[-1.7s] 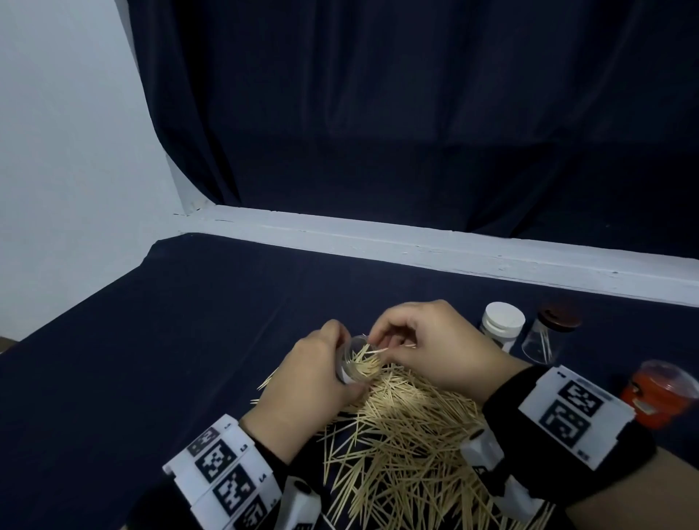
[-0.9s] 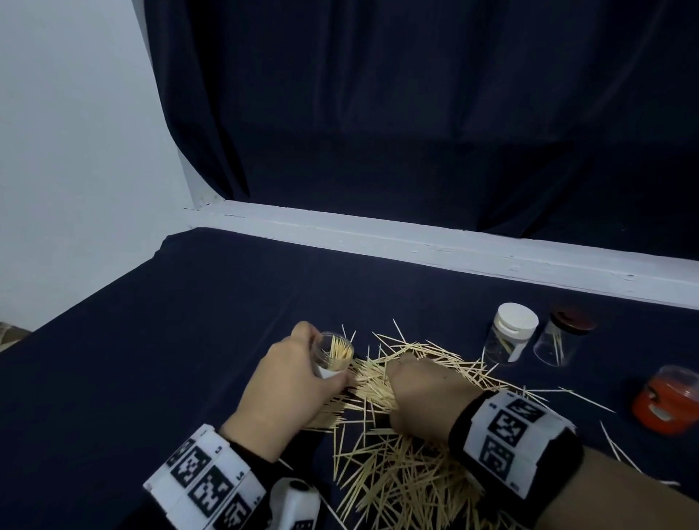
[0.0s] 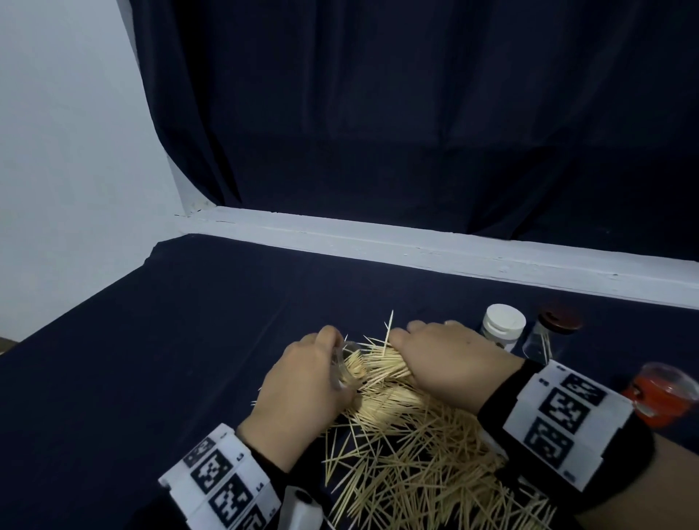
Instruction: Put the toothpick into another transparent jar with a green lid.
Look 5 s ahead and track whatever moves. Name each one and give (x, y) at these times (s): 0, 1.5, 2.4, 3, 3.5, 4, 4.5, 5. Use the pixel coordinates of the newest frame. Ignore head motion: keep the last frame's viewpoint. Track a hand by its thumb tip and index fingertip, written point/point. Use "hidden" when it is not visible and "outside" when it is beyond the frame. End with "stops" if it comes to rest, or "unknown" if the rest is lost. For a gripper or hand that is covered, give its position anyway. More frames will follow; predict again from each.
small clear open jar: (347, 365) (354, 352) (348, 334) (358, 341) (334, 350) (343, 352) (343, 353) (349, 355)
bunch of toothpicks: (382, 361) (369, 352) (354, 340) hidden hidden hidden hidden hidden
left hand: (362, 383)/(348, 343) (373, 372)/(356, 335) (361, 358)/(356, 311) (368, 367)/(362, 318) (351, 377)/(337, 331) (360, 379)/(344, 334) (361, 382)/(344, 335) (366, 384)/(350, 337)
right hand: (411, 350)/(393, 339) (378, 368)/(367, 349) (355, 343)/(343, 325) (388, 331)/(369, 316) outside (449, 504)/(446, 486) outside (498, 519)/(455, 417)

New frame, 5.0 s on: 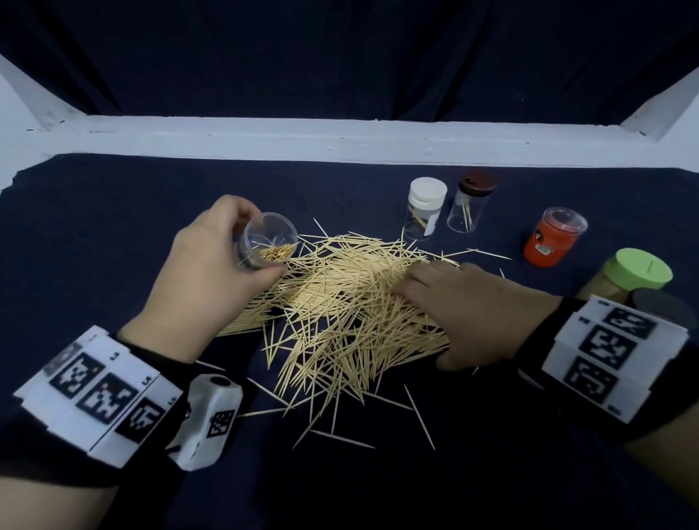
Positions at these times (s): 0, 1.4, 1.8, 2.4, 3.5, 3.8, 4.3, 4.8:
small clear open jar: (266, 242) (286, 252) (301, 247) (323, 245) (319, 237) (315, 235) (317, 229) (318, 221)
bunch of toothpicks: hidden (367, 255) (363, 233) (339, 238) (342, 227) (331, 229) (325, 226) (334, 220)
left hand: (291, 268)/(264, 222) (310, 277)/(286, 237) (311, 266)/(300, 227) (338, 261)/(326, 218) (348, 259)/(321, 226) (343, 257)/(328, 212) (340, 249)/(328, 211) (343, 246)/(321, 203)
right hand: (425, 358)/(384, 286) (394, 273)/(397, 261) (380, 249)/(392, 231) (361, 225)/(352, 221) (353, 208)/(340, 191) (336, 226)/(326, 219) (325, 224)/(323, 217) (339, 246)/(338, 210)

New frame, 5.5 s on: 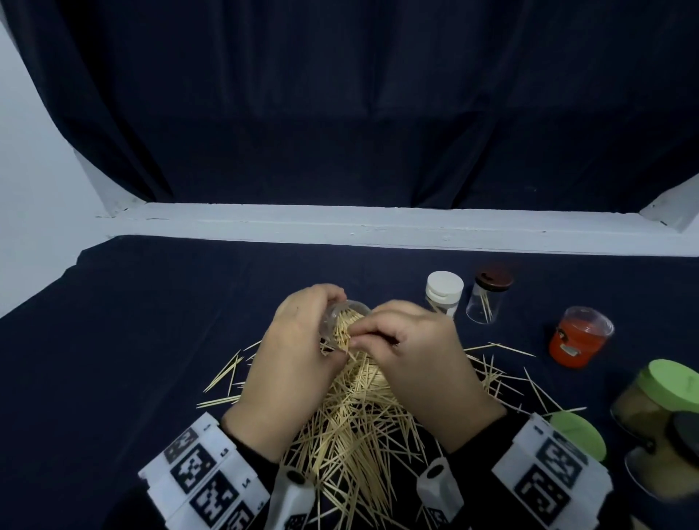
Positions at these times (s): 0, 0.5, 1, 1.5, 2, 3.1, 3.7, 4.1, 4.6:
small clear open jar: (342, 326) (342, 328) (340, 326) (335, 319) (305, 321) (288, 328) (303, 339) (308, 341) (308, 343)
bunch of toothpicks: hidden hidden hidden hidden hidden hidden (363, 328) (333, 347) (336, 342)
left hand: (344, 353)/(349, 303) (358, 353)/(354, 307) (347, 353)/(350, 306) (341, 349)/(340, 297) (317, 348)/(306, 305) (298, 352)/(287, 312) (310, 359)/(303, 321) (319, 360)/(313, 325) (322, 363)/(316, 325)
right hand: (353, 333)/(349, 330) (353, 341)/(348, 338) (357, 344)/(339, 331) (350, 324)/(340, 314) (413, 314)/(411, 297) (396, 366)/(385, 353) (391, 338)/(391, 336) (375, 336)/(357, 334) (375, 339)/(362, 333)

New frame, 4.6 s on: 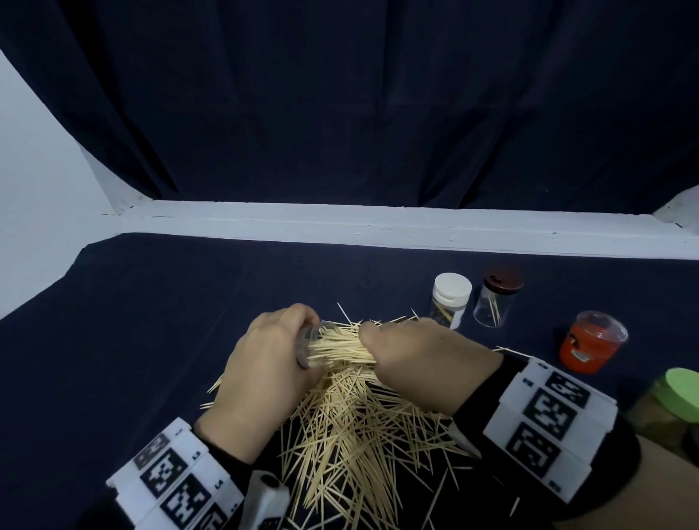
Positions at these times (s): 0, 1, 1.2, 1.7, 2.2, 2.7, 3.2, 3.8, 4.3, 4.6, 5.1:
small clear open jar: (313, 345) (321, 347) (325, 350) (319, 349) (320, 337) (327, 341) (330, 338) (337, 343) (346, 339) (347, 339) (353, 332)
bunch of toothpicks: (342, 345) (353, 339) (347, 346) (332, 345) (344, 333) (357, 343) (352, 337) (354, 346) (360, 342) (363, 341) (369, 336)
left hand: (327, 366)/(322, 328) (344, 374)/(332, 332) (350, 377)/(339, 333) (349, 371)/(336, 330) (345, 365)/(330, 319) (345, 368)/(340, 323) (356, 369)/(342, 322) (361, 371)/(350, 323) (362, 365)/(356, 321) (365, 368)/(357, 316) (362, 360)/(356, 309)
right hand: (382, 342)/(368, 336) (351, 351)/(341, 322) (341, 348)/(327, 330) (329, 339)/(326, 339) (352, 335)/(356, 317) (328, 375)/(340, 333) (370, 324)/(367, 318) (357, 351)/(352, 337) (363, 353)/(366, 339) (352, 378)/(353, 344) (369, 370)/(374, 331)

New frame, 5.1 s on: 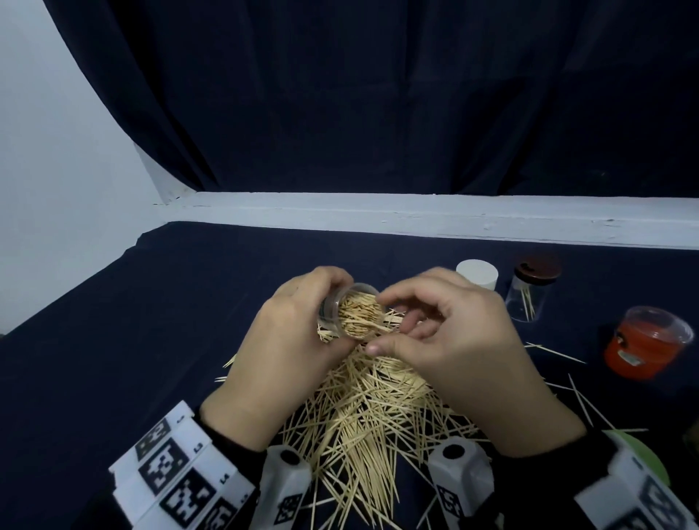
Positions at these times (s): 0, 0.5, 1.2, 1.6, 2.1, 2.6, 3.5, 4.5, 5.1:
small clear open jar: (352, 311) (352, 313) (357, 310) (350, 307) (349, 311) (357, 315) (322, 306) (282, 344) (284, 346)
left hand: (361, 342)/(355, 288) (361, 343)/(356, 288) (364, 341)/(362, 287) (360, 336)/(357, 281) (360, 343)/(356, 284) (367, 342)/(363, 288) (330, 339)/(323, 283) (302, 379)/(289, 327) (301, 380)/(290, 328)
right hand: (360, 349)/(367, 308) (361, 324)/(362, 320) (358, 332)/(351, 327) (353, 326)/(340, 311) (366, 328)/(344, 308) (359, 329)/(356, 329) (401, 300)/(393, 288) outside (312, 459)/(371, 436)

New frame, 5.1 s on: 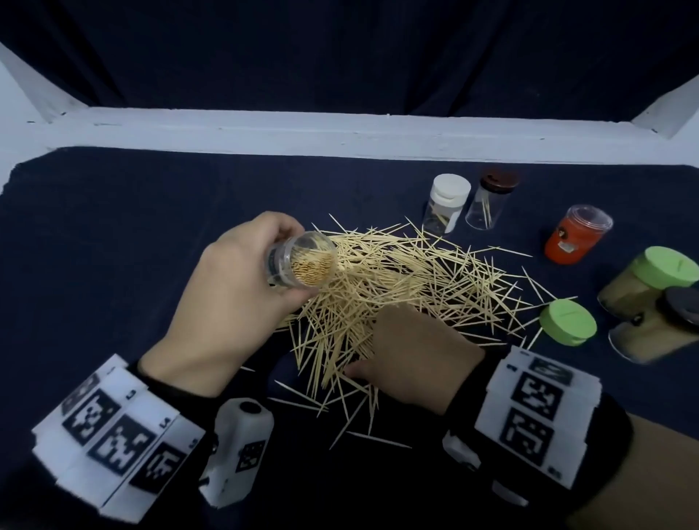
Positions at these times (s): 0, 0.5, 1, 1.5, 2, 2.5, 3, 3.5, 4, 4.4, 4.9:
small clear open jar: (303, 261) (307, 261) (300, 256) (335, 253) (329, 245) (330, 240) (334, 232) (338, 238) (337, 232) (342, 235) (294, 229)
bunch of toothpicks: hidden hidden (386, 269) (351, 247) (354, 235) (351, 226) (348, 219) (350, 235) (354, 233) (351, 230) hidden
left hand: (322, 293)/(309, 242) (326, 293)/(312, 241) (315, 287)/(304, 243) (339, 274)/(343, 234) (345, 272)/(339, 231) (350, 271)/(342, 227) (353, 263)/(345, 214) (352, 263)/(353, 213) (352, 262)/(347, 208) (351, 266)/(352, 210) (308, 266)/(303, 210)
right hand: (335, 363)/(378, 337) (388, 326)/(385, 319) (414, 288)/(403, 282) (390, 252)/(382, 259) (349, 257)/(350, 215) (348, 243)/(350, 203) (355, 218)/(364, 183) (356, 231)/(347, 219) (351, 251)/(344, 231) (349, 236)/(345, 243) (473, 221)/(473, 208)

